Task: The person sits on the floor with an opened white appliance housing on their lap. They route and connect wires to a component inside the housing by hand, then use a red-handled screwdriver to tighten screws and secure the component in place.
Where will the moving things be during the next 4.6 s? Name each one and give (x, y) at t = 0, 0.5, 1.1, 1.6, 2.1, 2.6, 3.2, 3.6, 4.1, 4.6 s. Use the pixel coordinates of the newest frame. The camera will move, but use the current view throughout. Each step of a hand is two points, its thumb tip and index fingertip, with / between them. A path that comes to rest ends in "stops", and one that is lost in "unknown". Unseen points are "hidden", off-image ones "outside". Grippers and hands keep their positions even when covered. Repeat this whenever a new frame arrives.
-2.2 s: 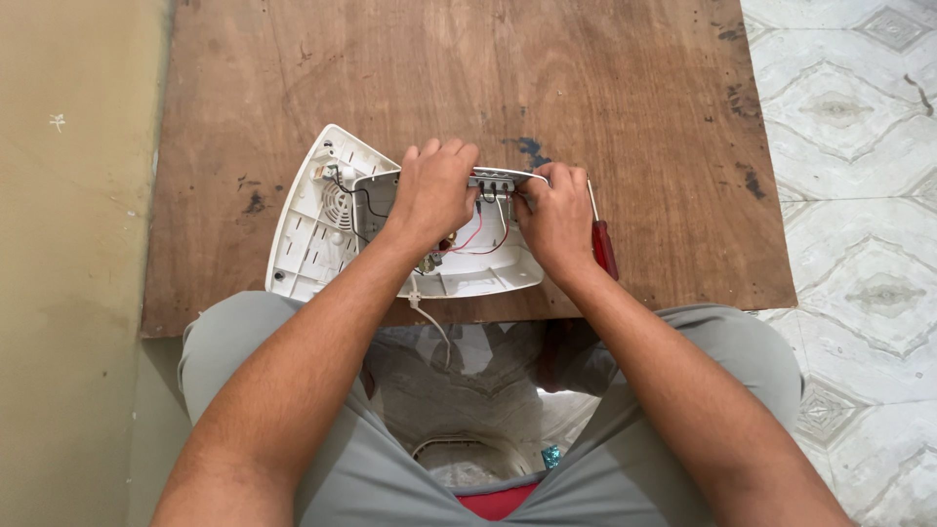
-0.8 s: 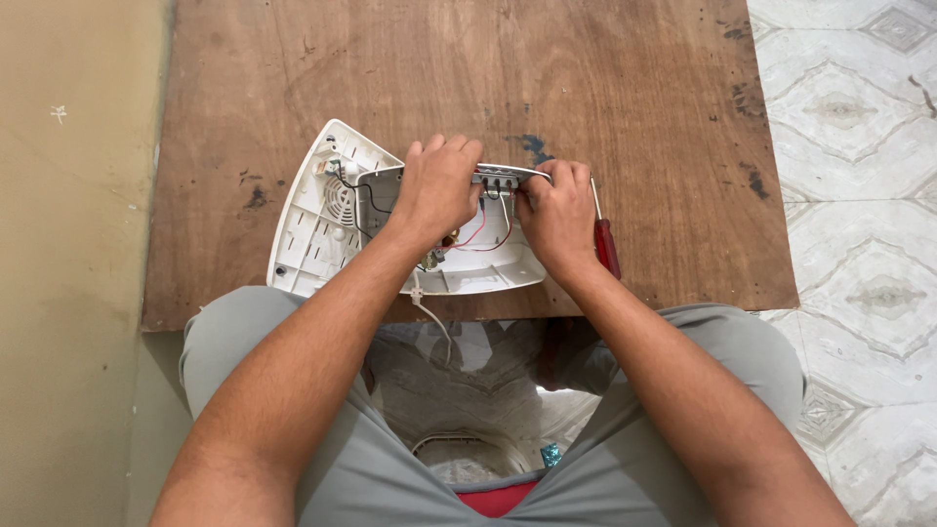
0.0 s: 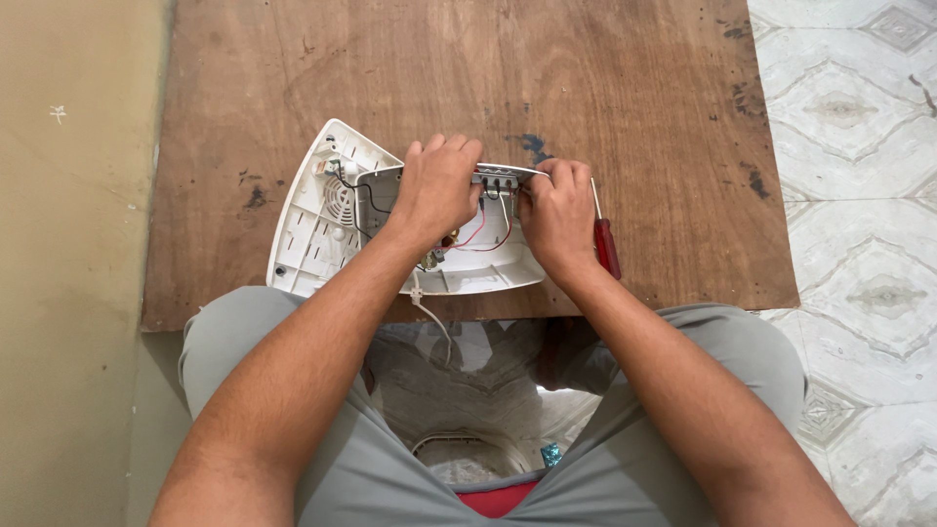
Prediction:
right hand: (527, 195)/(529, 183) (522, 194)/(526, 186) (522, 194)/(527, 184) (522, 194)/(526, 187) (521, 195)/(526, 187) (521, 195)/(527, 188) (522, 190)/(526, 187) (520, 199)/(531, 188) (497, 270)/(498, 269) (480, 253)/(486, 245)

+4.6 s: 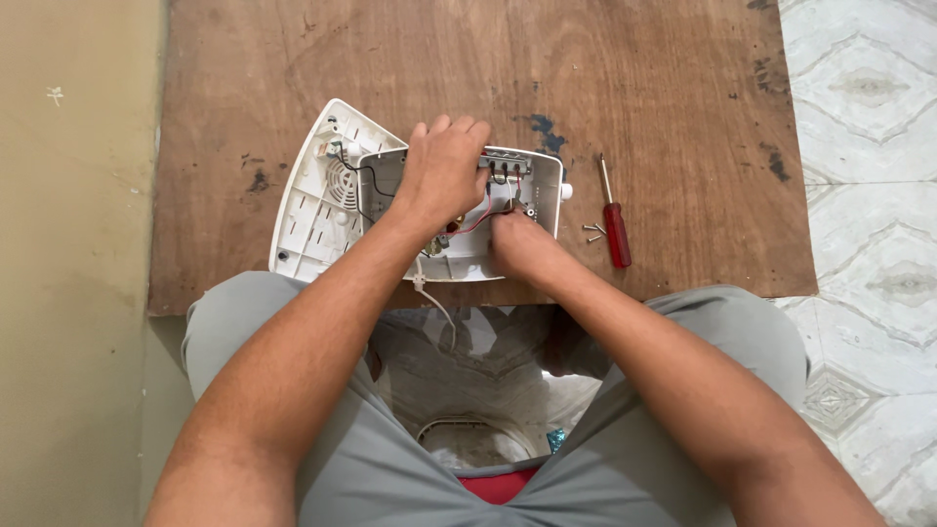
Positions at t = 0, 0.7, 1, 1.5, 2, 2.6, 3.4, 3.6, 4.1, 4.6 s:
red-handled screwdriver: (612, 214) (612, 214) (612, 214) (612, 214) (612, 214) (609, 208) (606, 199) (607, 211) (607, 164) (502, 185)
small metal screw: hidden hidden hidden hidden hidden (516, 147) (491, 136) (486, 117) (433, 118) (432, 123)
left hand: (481, 171)/(479, 147) (482, 170)/(478, 147) (481, 169)/(478, 147) (479, 171)/(478, 146) (471, 170)/(480, 139) (504, 151)/(515, 135) (483, 139)/(483, 135) (475, 119)/(478, 119) (430, 120)/(428, 117) (425, 121)/(427, 119)
right hand: (485, 238)/(492, 230) (492, 221)/(490, 225) (489, 227)/(486, 224) (486, 269)/(491, 259) (472, 250)/(477, 247) (523, 148)/(527, 141) (591, 193)/(611, 170) (592, 209)/(603, 194) (595, 163)/(605, 163) (517, 185)/(502, 186)

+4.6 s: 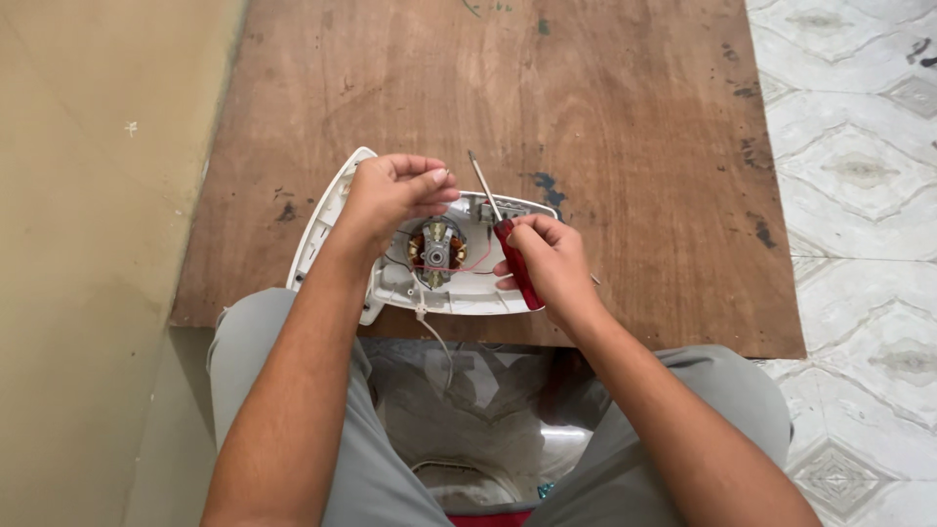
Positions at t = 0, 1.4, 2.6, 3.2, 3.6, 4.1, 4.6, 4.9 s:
red-handled screwdriver: (504, 230) (487, 253) (478, 271) (475, 268) (469, 263) (485, 260) stops
left hand: (440, 171)/(442, 170) (451, 173)/(452, 183) (475, 244)/(472, 226) (474, 240)/(476, 223) (469, 234)/(474, 216) (468, 235)/(473, 213) (453, 190)/(450, 178) (456, 205)/(465, 177)
right hand: (519, 232)/(505, 232) (482, 257)/(482, 256) (477, 261)/(473, 273) (479, 255)/(464, 263) (472, 251)/(467, 259) (463, 258)/(458, 262) (470, 251)/(465, 259) (461, 257)/(460, 262)

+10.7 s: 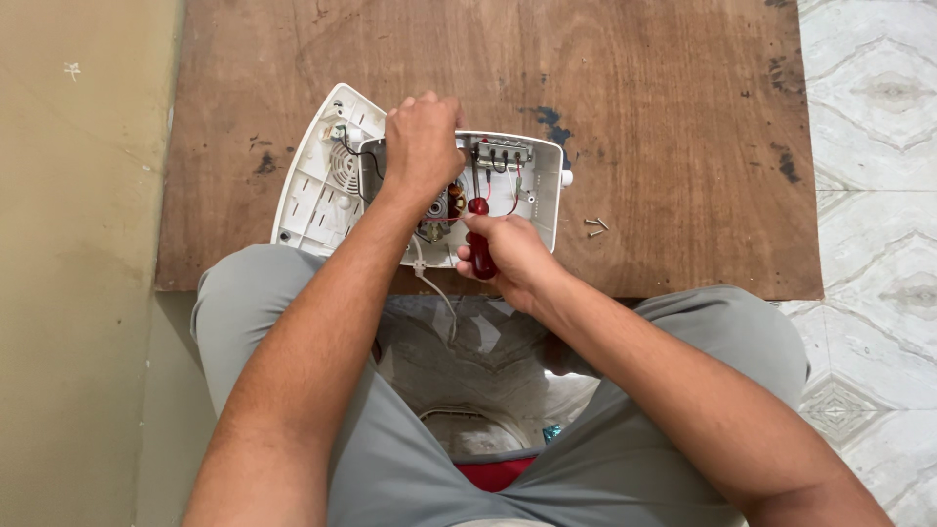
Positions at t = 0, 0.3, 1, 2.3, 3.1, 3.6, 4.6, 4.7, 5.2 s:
left hand: (449, 142)/(454, 131) (448, 143)/(453, 130) (447, 141)/(452, 127) (448, 142)/(454, 126) (446, 132)/(457, 130) (452, 141)/(480, 129) (453, 151)/(478, 135) stops

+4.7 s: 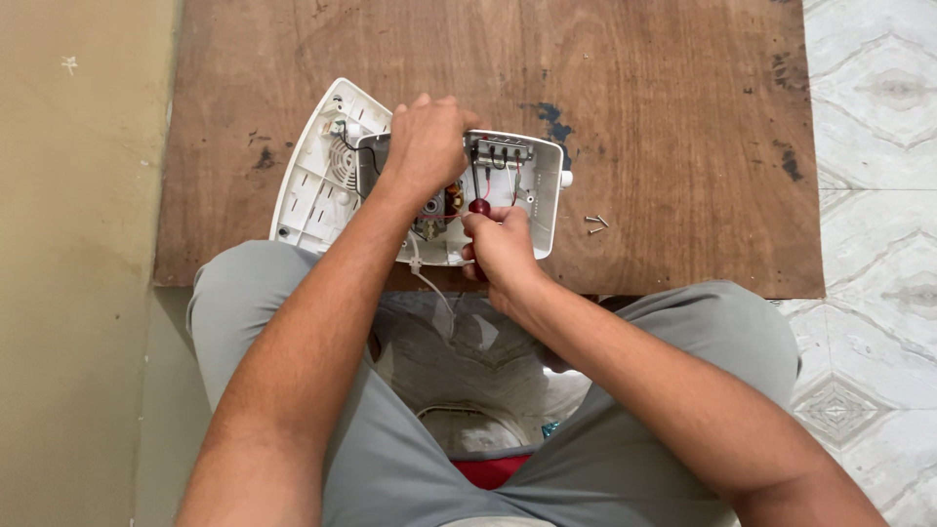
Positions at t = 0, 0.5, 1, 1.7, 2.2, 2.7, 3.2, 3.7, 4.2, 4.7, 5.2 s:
red-handled screwdriver: (479, 208) (469, 205) (469, 206) (474, 208) (472, 210) (472, 208) (469, 213) (472, 209) (471, 205) (495, 225) (565, 211)
left hand: (455, 145)/(482, 131) (454, 152)/(482, 135) (453, 150)/(482, 134) (453, 151)/(480, 134) (453, 145)/(481, 132) (455, 140)/(482, 130) (454, 143)/(483, 132) (455, 143)/(484, 131) (454, 145)/(482, 131) (456, 139)/(479, 130) (495, 160)/(508, 136)
right hand: (462, 210)/(478, 211) (462, 198)/(455, 214) (455, 204)/(453, 214) (477, 205)/(464, 221) (459, 212)/(472, 217) (463, 201)/(463, 213) (468, 201)/(458, 214) (469, 192)/(464, 213) (471, 187)/(463, 204) (486, 237)/(499, 227) (564, 221)/(566, 218)

